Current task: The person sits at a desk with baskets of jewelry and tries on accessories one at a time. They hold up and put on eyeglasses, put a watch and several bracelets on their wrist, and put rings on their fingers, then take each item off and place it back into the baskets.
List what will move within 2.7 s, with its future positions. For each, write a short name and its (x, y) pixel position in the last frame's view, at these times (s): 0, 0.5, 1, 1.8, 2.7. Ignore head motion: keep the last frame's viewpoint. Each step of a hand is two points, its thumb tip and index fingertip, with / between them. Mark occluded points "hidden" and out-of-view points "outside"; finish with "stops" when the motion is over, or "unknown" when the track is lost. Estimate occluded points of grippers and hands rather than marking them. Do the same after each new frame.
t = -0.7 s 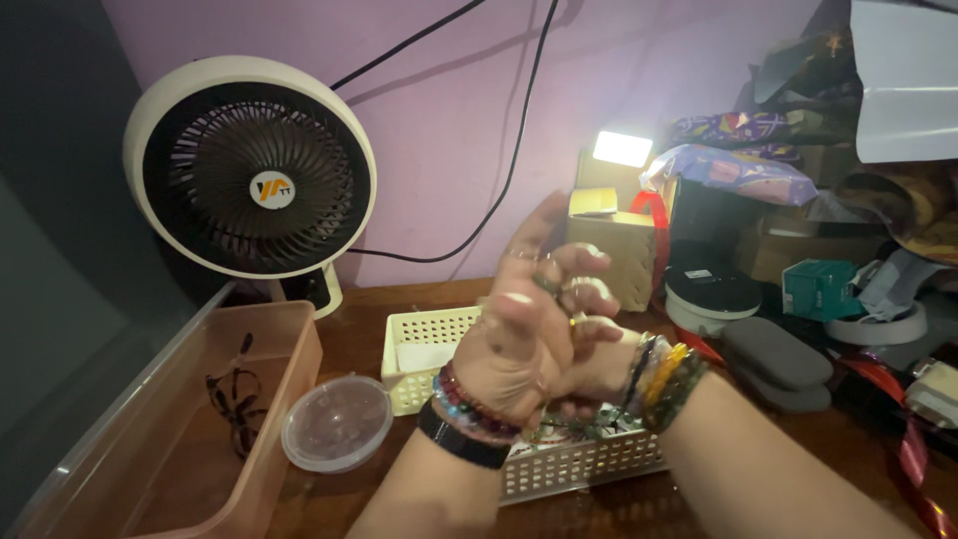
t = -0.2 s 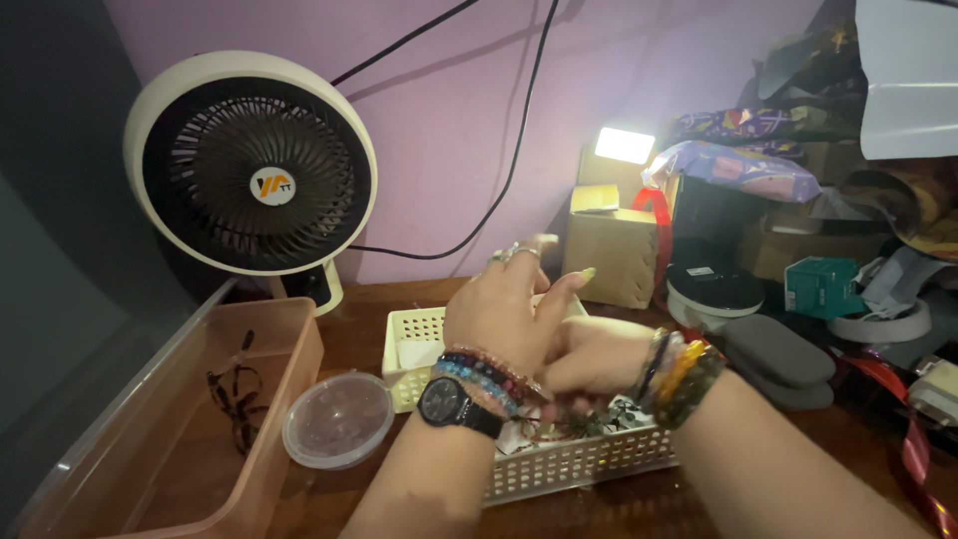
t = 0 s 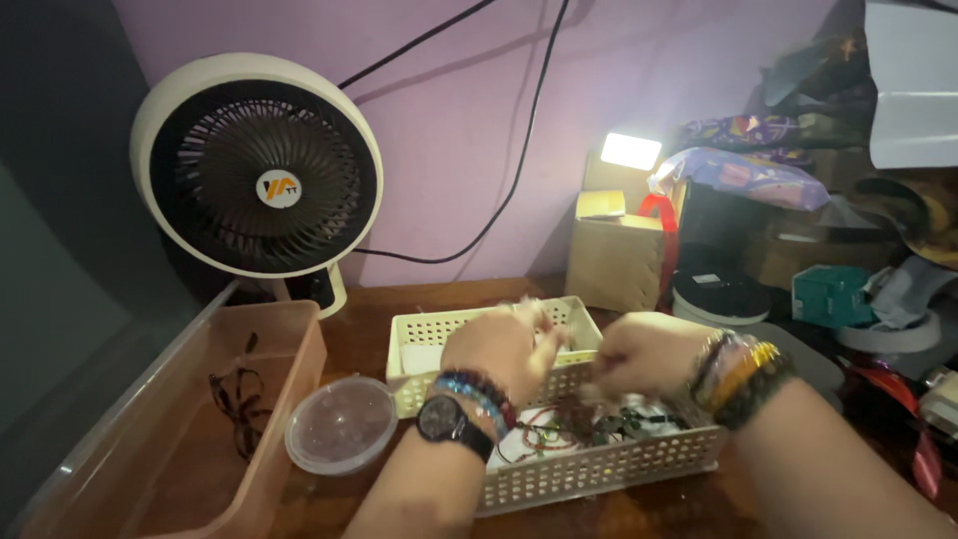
green beaded bracelet: (587, 407) (574, 423) (574, 379) (555, 378) (635, 330)
left hand: (564, 335)/(544, 330) (577, 398)/(563, 385) (573, 386)/(566, 338) (549, 345)/(554, 308) (547, 275)/(570, 259)
right hand: (594, 401)/(606, 394) (608, 430)/(611, 415) (596, 373)/(586, 359) (579, 394)/(560, 374) (651, 297)/(508, 259)

